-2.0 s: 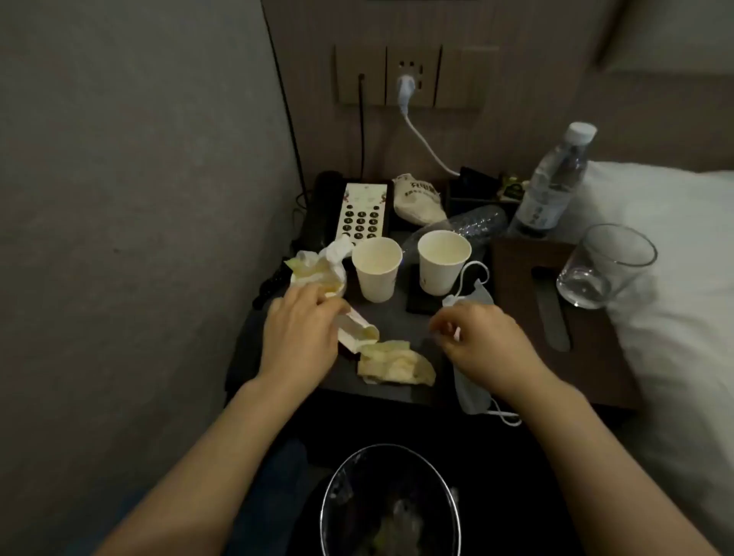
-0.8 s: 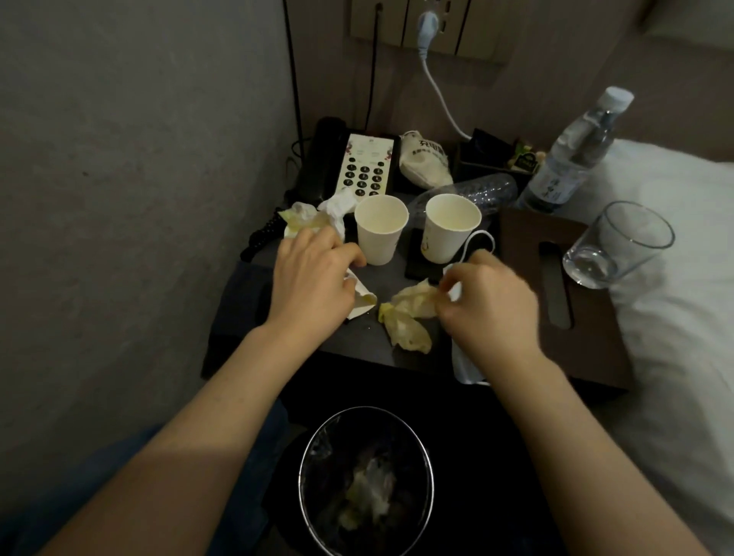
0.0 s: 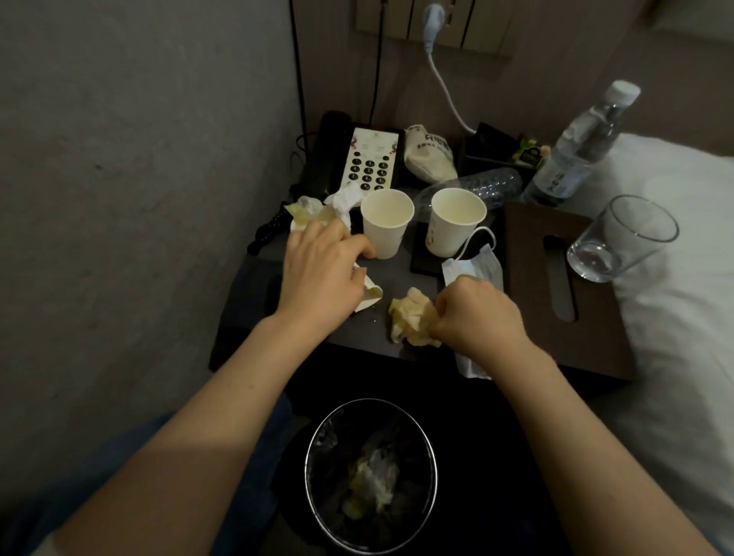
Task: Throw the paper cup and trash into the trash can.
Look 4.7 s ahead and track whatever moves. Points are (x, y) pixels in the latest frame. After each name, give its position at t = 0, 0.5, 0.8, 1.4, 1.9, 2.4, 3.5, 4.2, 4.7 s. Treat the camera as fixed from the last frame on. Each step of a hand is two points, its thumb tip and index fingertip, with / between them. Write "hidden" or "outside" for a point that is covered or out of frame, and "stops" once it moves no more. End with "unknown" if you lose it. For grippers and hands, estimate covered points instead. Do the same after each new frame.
crumpled yellowish tissue: (413, 318) (379, 464) (379, 464) hidden hidden hidden hidden hidden hidden
crushed paper cup: (367, 291) (365, 294) (356, 290) (373, 283) (350, 247) (329, 193) (392, 209) (359, 180) (336, 156)
white paper cup: (387, 222) (387, 222) (387, 222) (387, 222) (387, 218) (384, 219) (391, 237) (361, 215) (353, 204)
left hand: (362, 263)/(369, 248) (345, 252)/(364, 240) (326, 278)/(359, 257) (357, 260)/(366, 258) (335, 234)/(337, 227) (305, 189)/(304, 180) (402, 268)/(389, 198) (384, 234)/(354, 186) (376, 217)/(338, 161)
right hand: (442, 318)/(455, 325) (424, 385)/(433, 369) (424, 311)/(423, 301) (387, 252)/(416, 208) (360, 238)/(399, 208) (354, 226)/(396, 206) (364, 246)/(393, 204) (438, 226)/(492, 174) (425, 222)/(485, 146)

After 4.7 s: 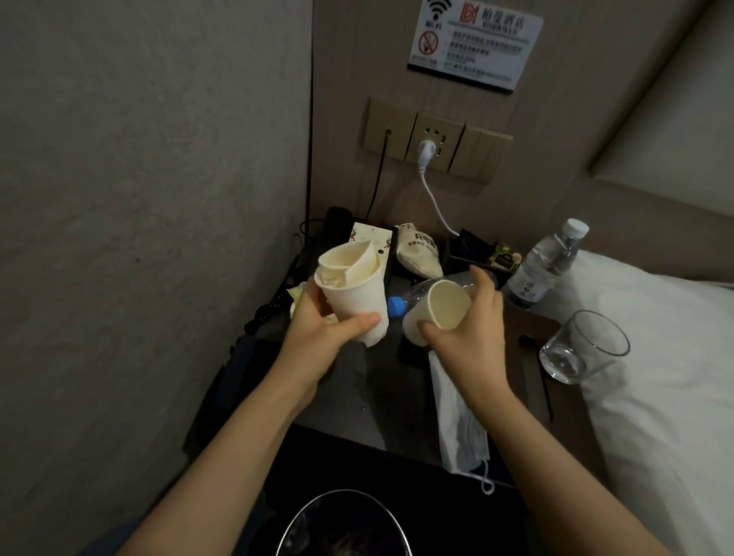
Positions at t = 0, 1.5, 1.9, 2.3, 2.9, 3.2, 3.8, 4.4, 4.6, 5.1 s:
crushed paper cup: (347, 264) (372, 469) hidden hidden hidden hidden hidden hidden hidden hidden
white paper cup: (357, 302) (371, 463) outside outside hidden hidden hidden hidden hidden hidden
white paper cup: (436, 313) (374, 459) outside stops
crumpled white tissue: (358, 304) (358, 304) (358, 304) (358, 304) (359, 315) (346, 311) (342, 310) (359, 324) (369, 324) (389, 326)
yellow-stained tissue liner: (296, 296) (296, 296) (296, 296) (296, 296) (296, 296) (296, 296) (312, 307) (336, 325) (352, 323) (361, 324)
white round ashtray: (316, 325) (316, 325) (316, 325) (316, 325) (320, 323) (315, 324) (317, 324) (337, 338) (350, 336) (358, 337)
left hand: (378, 318)/(348, 267) (334, 463)/(347, 358) (322, 439)/(341, 375) (307, 347)/(314, 328) (298, 315)/(302, 301) (285, 315)/(284, 294) (295, 332)/(303, 309) (314, 325)/(323, 314) (331, 322)/(334, 309) (343, 310)/(363, 320)
right hand: (419, 321)/(471, 262) (335, 512)/(400, 406) (375, 525)/(403, 405) (397, 381)/(399, 353) (382, 336)/(382, 316) (371, 314)/(368, 314) (350, 333)/(351, 312) (366, 355)/(364, 332) (374, 358)/(367, 335) (394, 354)/(383, 334)

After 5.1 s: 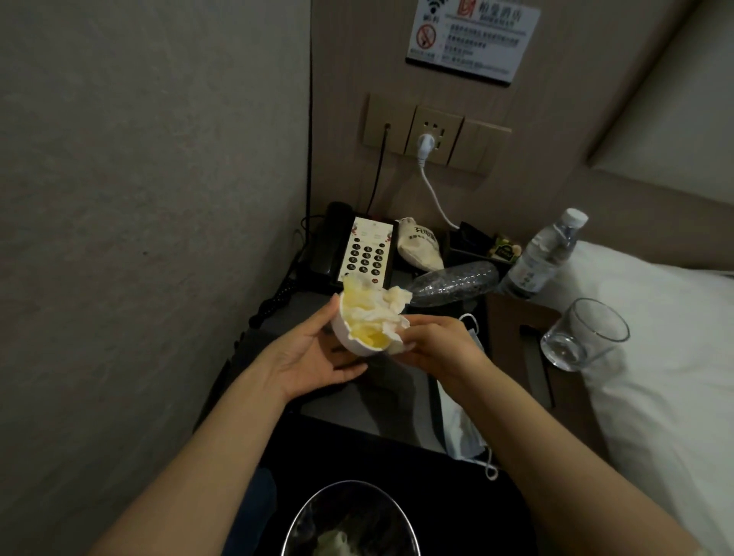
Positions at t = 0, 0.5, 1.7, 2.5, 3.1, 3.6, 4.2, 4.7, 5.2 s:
crumpled white tissue: (392, 314) (404, 334) (356, 382) (380, 414) (366, 389) (368, 521) outside hidden hidden
yellow-stained tissue liner: (365, 313) (352, 305) (342, 301) (337, 303) (335, 304) (326, 300) (391, 441) outside outside
white round ashtray: (361, 328) (351, 325) (336, 323) (326, 331) (325, 334) (316, 345) (379, 507) outside (395, 528)
left hand: (346, 300)/(366, 312) (330, 302)/(357, 306) (316, 299)/(344, 301) (305, 306)/(335, 304) (301, 308)/(336, 309) (283, 312)/(338, 309) (396, 472)/(390, 456) outside/(409, 505) (416, 545)/(407, 466)
right hand: (397, 344)/(385, 325) (422, 346)/(408, 337) (364, 369)/(385, 380) (391, 401)/(386, 382) (379, 380)/(380, 346) (378, 493)/(367, 450) (469, 412)/(457, 407) (473, 410)/(474, 396) (461, 406)/(462, 389)

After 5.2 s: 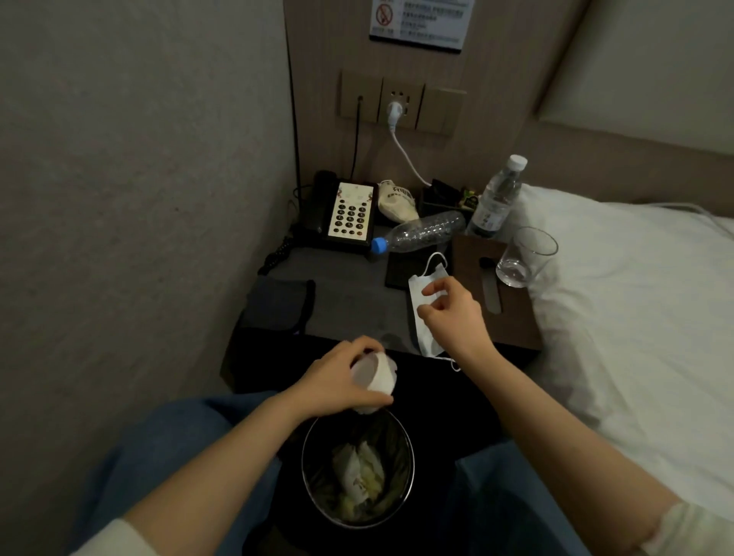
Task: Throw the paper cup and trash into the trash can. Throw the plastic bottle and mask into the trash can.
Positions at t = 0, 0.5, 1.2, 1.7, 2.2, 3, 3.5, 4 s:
white round ashtray: (374, 379) (323, 295) (344, 283) (346, 282) (338, 279) stops
left hand: (392, 398)/(386, 353) (286, 273)/(342, 290) (290, 266)/(354, 275) (291, 267)/(305, 268) (289, 260)/(299, 259) (292, 258)/(300, 254) (309, 257)/(322, 254) (320, 262)/(333, 261)
right hand: (422, 306)/(422, 294) (350, 322)/(374, 261) (315, 297)/(364, 230) (320, 287)/(370, 240) (317, 283)/(358, 235) (342, 271)/(363, 213) (382, 253)/(376, 232) (391, 250)/(382, 229)

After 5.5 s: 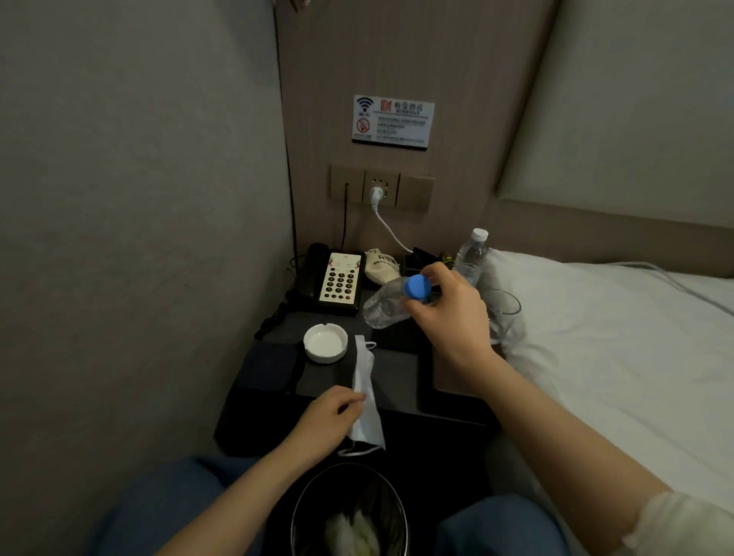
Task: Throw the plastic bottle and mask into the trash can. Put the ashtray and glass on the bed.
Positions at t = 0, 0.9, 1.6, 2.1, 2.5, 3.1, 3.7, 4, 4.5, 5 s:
white round ashtray: (326, 343) (326, 343) (326, 343) (326, 343) (327, 342) (327, 345) (331, 340) (380, 321) (594, 348) outside
empty plastic bottle with blue cap: (393, 302) (374, 461) (342, 507) stops
light blue face mask: (366, 395) (341, 520) (365, 533) (365, 533) (365, 533) (365, 533) (365, 533) hidden hidden hidden
clear drinking glass: (500, 315) (500, 315) (500, 315) (500, 315) (500, 315) (496, 315) (494, 319) (525, 312) (719, 343) outside
left hand: (359, 399)/(365, 392) (329, 500)/(316, 520) (340, 494)/(345, 482) (344, 459)/(343, 471) (341, 363)/(328, 342) (344, 364)/(322, 322) (347, 355)/(326, 311) (402, 338)/(379, 290) (630, 375)/(598, 307) outside
right hand: (405, 295)/(420, 281) (367, 433)/(381, 410) (377, 409)/(392, 393) (389, 393)/(399, 377) (460, 357)/(472, 356) (479, 325)/(523, 312) (477, 318)/(508, 312) (506, 314)/(539, 307) (690, 341)/outside outside

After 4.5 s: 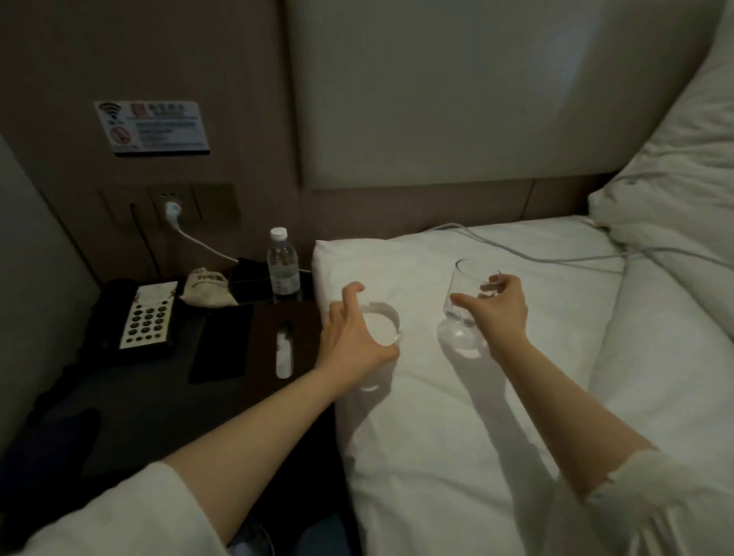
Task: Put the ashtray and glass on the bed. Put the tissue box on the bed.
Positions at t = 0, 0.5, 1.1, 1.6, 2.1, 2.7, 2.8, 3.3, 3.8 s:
white round ashtray: (377, 326) (511, 351) (553, 354) hidden hidden (541, 347) stops
clear drinking glass: (471, 291) (530, 284) (531, 289) (528, 288) stops
left hand: (400, 345)/(366, 288) (537, 363)/(489, 315) (579, 374)/(530, 316) unknown
right hand: (452, 295)/(488, 281) (509, 292)/(540, 275) (514, 302)/(539, 282) (502, 241)/(521, 217) (486, 284)/(486, 265) (437, 320)/(429, 307) (436, 323)/(425, 310) (427, 332)/(413, 320) (416, 336)/(407, 327)

